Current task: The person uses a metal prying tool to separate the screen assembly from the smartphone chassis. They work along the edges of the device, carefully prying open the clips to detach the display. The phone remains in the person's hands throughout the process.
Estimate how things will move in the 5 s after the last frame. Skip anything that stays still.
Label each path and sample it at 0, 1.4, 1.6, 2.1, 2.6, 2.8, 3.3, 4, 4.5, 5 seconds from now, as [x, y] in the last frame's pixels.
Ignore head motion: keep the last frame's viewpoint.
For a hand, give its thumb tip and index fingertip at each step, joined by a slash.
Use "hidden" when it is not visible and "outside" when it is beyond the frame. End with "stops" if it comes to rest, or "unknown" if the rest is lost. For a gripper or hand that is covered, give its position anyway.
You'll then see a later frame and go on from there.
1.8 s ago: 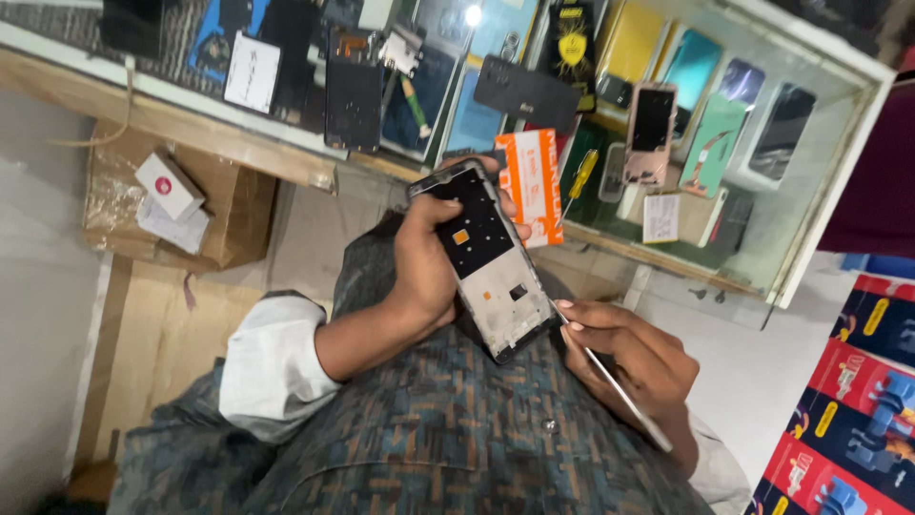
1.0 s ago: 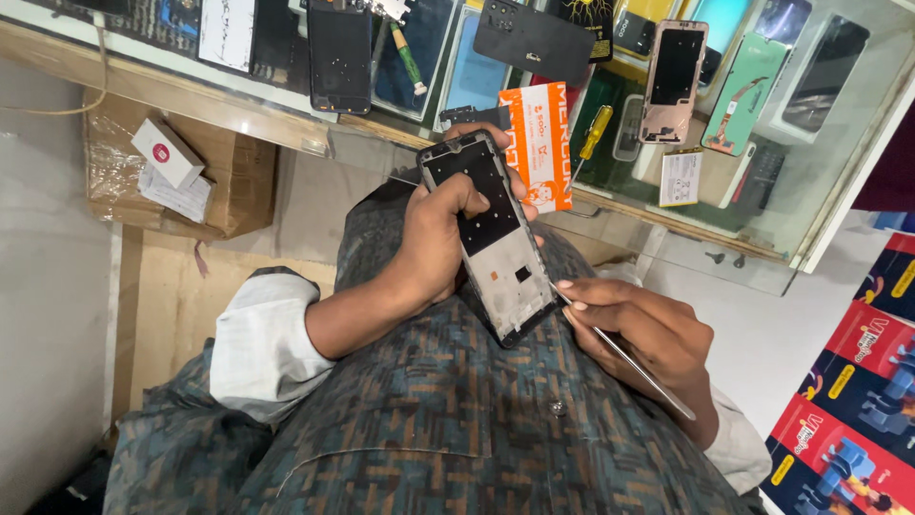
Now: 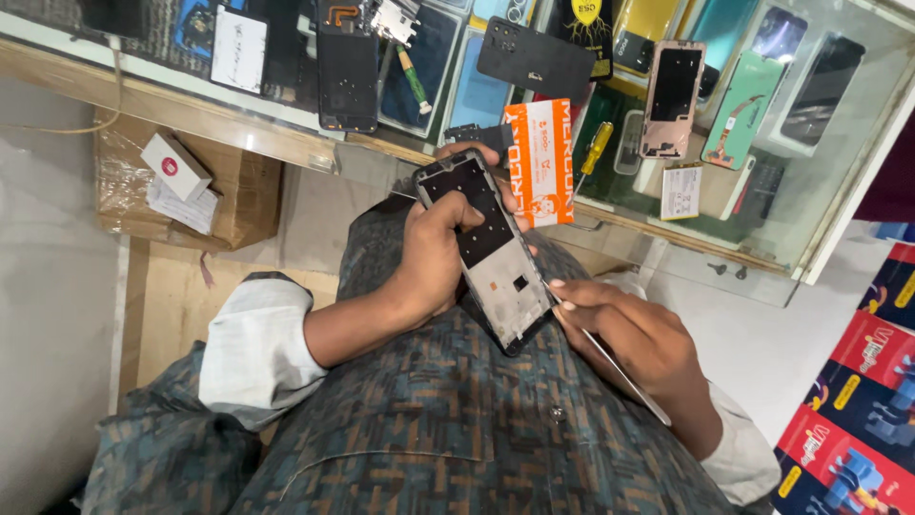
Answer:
smartphone chassis frame: [486, 250] [485, 252] [483, 252] [478, 255] [477, 261] [484, 264] [484, 267] [487, 262] [479, 246] [459, 203]
thin metal prying tool (tweezers): [612, 359] [606, 352] [605, 356] [611, 359] [610, 369] [612, 378] [616, 375] [617, 363] [585, 316] [562, 275]
left hand: [467, 217]/[488, 156] [470, 219]/[490, 154] [468, 225]/[489, 157] [459, 229]/[489, 156] [458, 236]/[491, 159] [463, 237]/[495, 165] [465, 242]/[492, 169] [466, 231]/[490, 164] [458, 207]/[482, 141] [439, 162]/[458, 103]
right hand: [558, 314]/[572, 309] [554, 311]/[573, 309] [554, 313]/[572, 311] [556, 309]/[576, 312] [558, 321]/[578, 325] [559, 324]/[581, 330] [563, 327]/[584, 333] [563, 319]/[583, 323] [548, 291]/[561, 284] [540, 262]/[555, 264]

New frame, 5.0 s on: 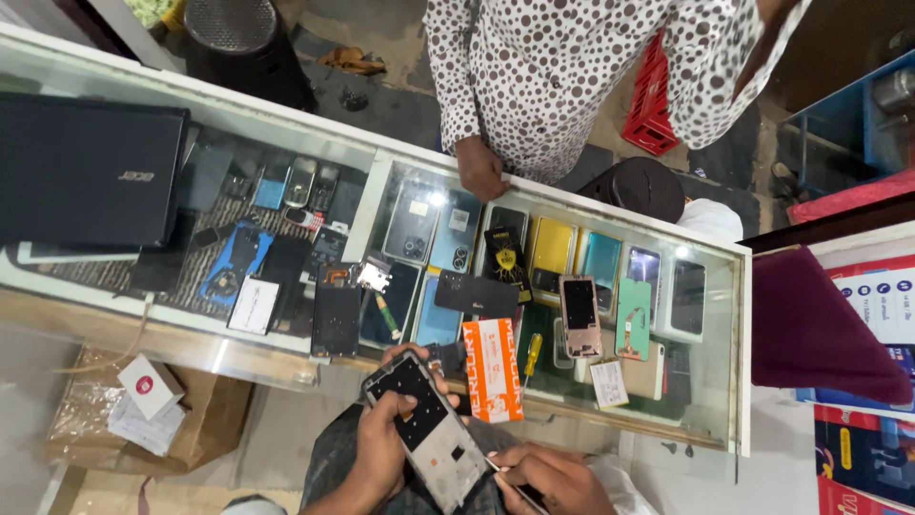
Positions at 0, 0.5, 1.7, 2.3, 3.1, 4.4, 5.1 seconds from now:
smartphone chassis frame: [427, 432] [419, 392] outside outside outside [512, 429] [538, 448]
thin metal prying tool (tweezers): [520, 489] [485, 426] outside hidden hidden [648, 456] [640, 474]
left hand: [410, 400]/[423, 352] [401, 364]/[420, 321] [433, 498]/[470, 458] outside outside [499, 374]/[518, 342] [517, 414]/[521, 366]
right hand: [500, 478]/[513, 478] [457, 406]/[465, 400] outside outside outside [626, 444]/[630, 413] [593, 453]/[605, 444]

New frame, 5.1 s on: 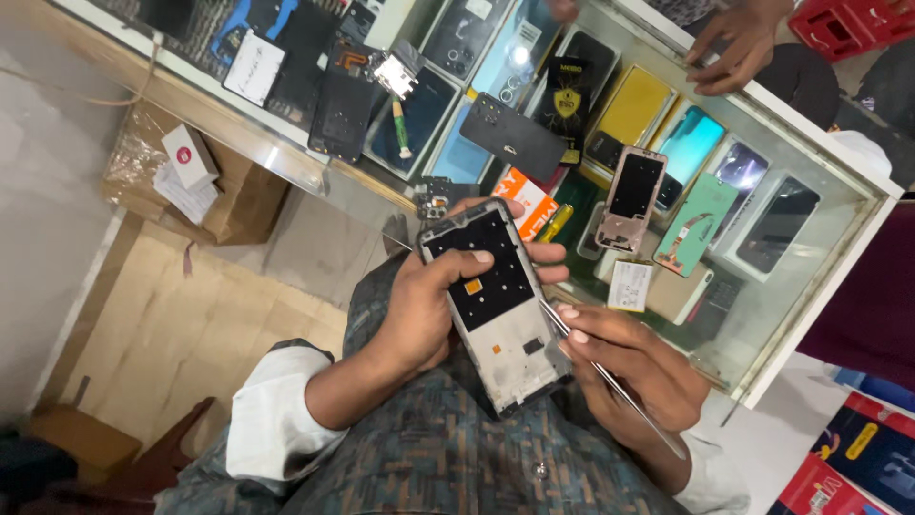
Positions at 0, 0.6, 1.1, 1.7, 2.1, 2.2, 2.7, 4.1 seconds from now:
smartphone chassis frame: [496, 306] [421, 293] [403, 295] [435, 307] [458, 308] [460, 310] [471, 306] [422, 325]
thin metal prying tool (tweezers): [612, 379] [503, 360] [464, 322] [494, 307] [521, 296] [529, 313] [547, 307] [576, 324]
left hand: [480, 257]/[514, 205] [417, 258]/[463, 211] [400, 266]/[450, 223] [432, 259]/[451, 241] [460, 272]/[468, 258] [461, 273]/[471, 257] [471, 266]/[481, 251] [434, 273]/[504, 244]
right hand: [564, 336]/[582, 331] [478, 304]/[488, 307] [448, 260]/[459, 266] [469, 240]/[479, 245] [491, 242]/[500, 243] [500, 247]/[512, 249] [518, 243]/[528, 246] [515, 270]/[527, 271]

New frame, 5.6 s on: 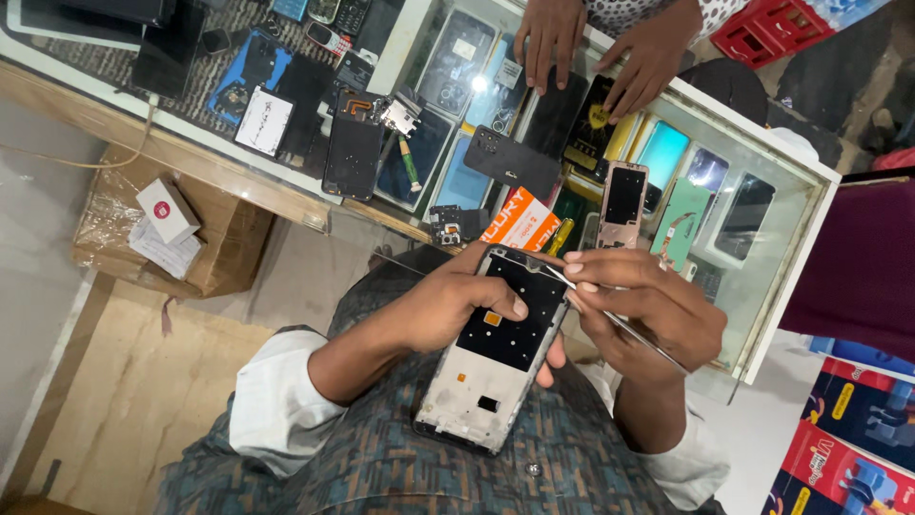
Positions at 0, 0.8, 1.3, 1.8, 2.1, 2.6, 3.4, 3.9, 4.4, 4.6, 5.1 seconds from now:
smartphone chassis frame: [495, 349] [495, 350] [493, 354] [491, 364] [493, 366] [498, 366] [494, 371] [493, 368] [497, 366] [495, 363] [499, 370]
thin metal prying tool (tweezers): [619, 320] [639, 349] [626, 357] [634, 350] [629, 335] [643, 333] [643, 342] [638, 330] [631, 322] [631, 318] [637, 332]
left hand: [511, 306]/[558, 278] [511, 301]/[569, 284] [511, 305]/[563, 282] [506, 319]/[561, 293] [506, 324]/[568, 293] [513, 326]/[580, 295] [512, 330]/[575, 297] [510, 329]/[570, 299] [509, 325]/[560, 288] [514, 319]/[559, 283] [518, 333]/[572, 316]
right hand: [563, 284]/[584, 285] [585, 290]/[603, 299] [577, 300]/[590, 298] [572, 297]/[587, 300] [571, 298]/[589, 298] [582, 304]/[600, 300] [574, 306]/[594, 305] [576, 302]/[594, 302] [571, 299]/[590, 298] [570, 295]/[588, 293] [576, 306]/[597, 303]

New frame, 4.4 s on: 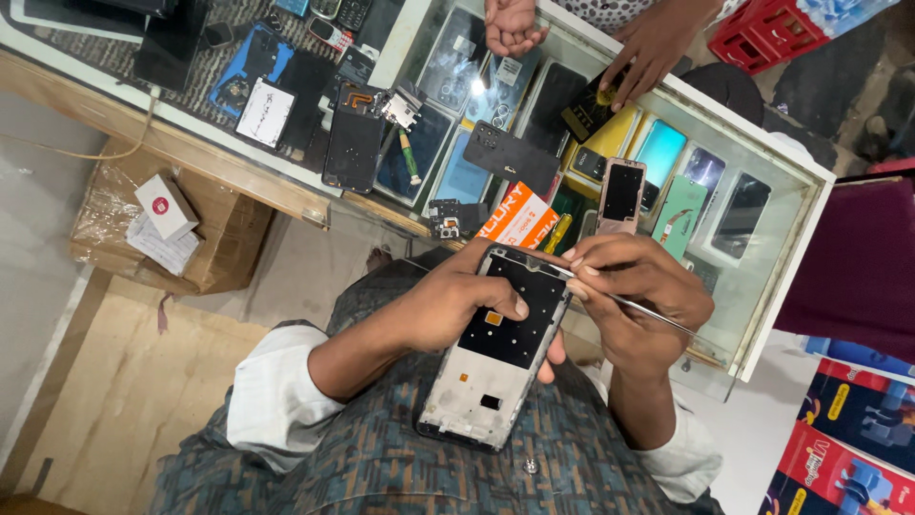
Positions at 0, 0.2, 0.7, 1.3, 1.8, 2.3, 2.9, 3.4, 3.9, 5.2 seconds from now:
smartphone chassis frame: [495, 348] [493, 346] [497, 352] [496, 347] [495, 340] [501, 340] [504, 332] [507, 338] [495, 348] [559, 371]
thin metal prying tool (tweezers): [629, 303] [629, 299] [635, 313] [642, 319] [630, 307] [631, 306] [654, 315] [733, 346] [558, 316] [605, 344]
left hand: [508, 305]/[558, 272] [512, 301]/[558, 268] [516, 314]/[570, 299] [512, 311]/[572, 287] [514, 300]/[571, 278] [521, 301]/[568, 299] [520, 294]/[585, 271] [525, 303]/[591, 277] [521, 309]/[546, 295] [574, 331]/[586, 331]
right hand: [570, 282]/[588, 280] [568, 278]/[586, 276] [574, 289]/[596, 285] [577, 284]/[596, 282] [570, 276]/[591, 273] [573, 277]/[596, 276] [592, 278]/[611, 271] [674, 267]/[640, 247] [564, 270]/[565, 259] [628, 349]/[646, 316]

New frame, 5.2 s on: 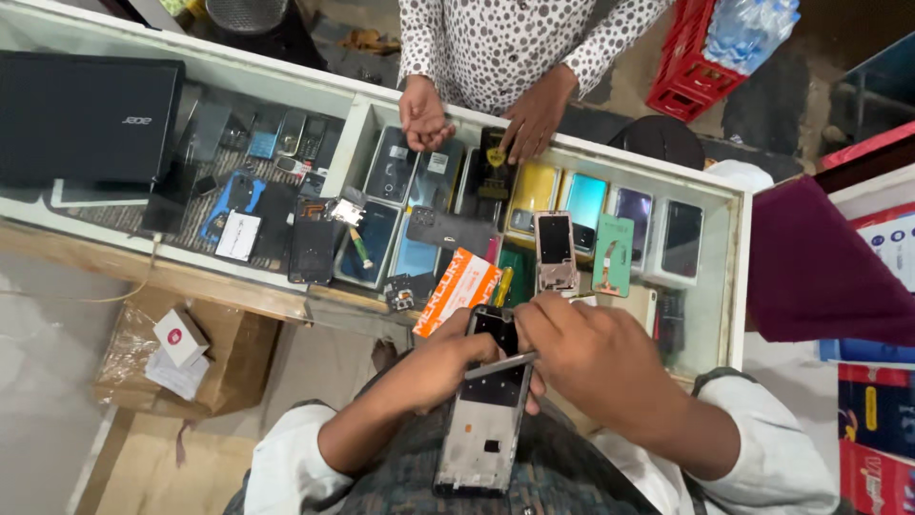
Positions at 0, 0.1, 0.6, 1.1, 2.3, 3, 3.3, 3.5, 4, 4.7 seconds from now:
smartphone chassis frame: [486, 402] [495, 403] [517, 380] [430, 343] [315, 319] [359, 333] [412, 348] [473, 366] [433, 365] [398, 383]
thin metal prying tool (tweezers): [506, 363] [511, 370] [528, 349] [493, 310] [443, 353] [534, 286] [570, 309] [602, 317] [612, 295] [516, 344]
left hand: [492, 361]/[506, 359] [499, 365]/[506, 362] [520, 336]/[542, 348] [432, 297]/[463, 287] [318, 272]/[384, 246] [363, 281]/[427, 254] [413, 289]/[475, 254] [470, 306]/[532, 273] [441, 299]/[509, 284] [428, 336]/[464, 363]
right hand: [532, 364]/[531, 329] [541, 370]/[546, 337] [563, 340]/[557, 308] [481, 310]/[490, 291] [431, 330]/[442, 332] [555, 284]/[529, 272] [556, 290]/[539, 280] [570, 296]/[560, 287] [586, 284]/[596, 263] [454, 313]/[468, 295]

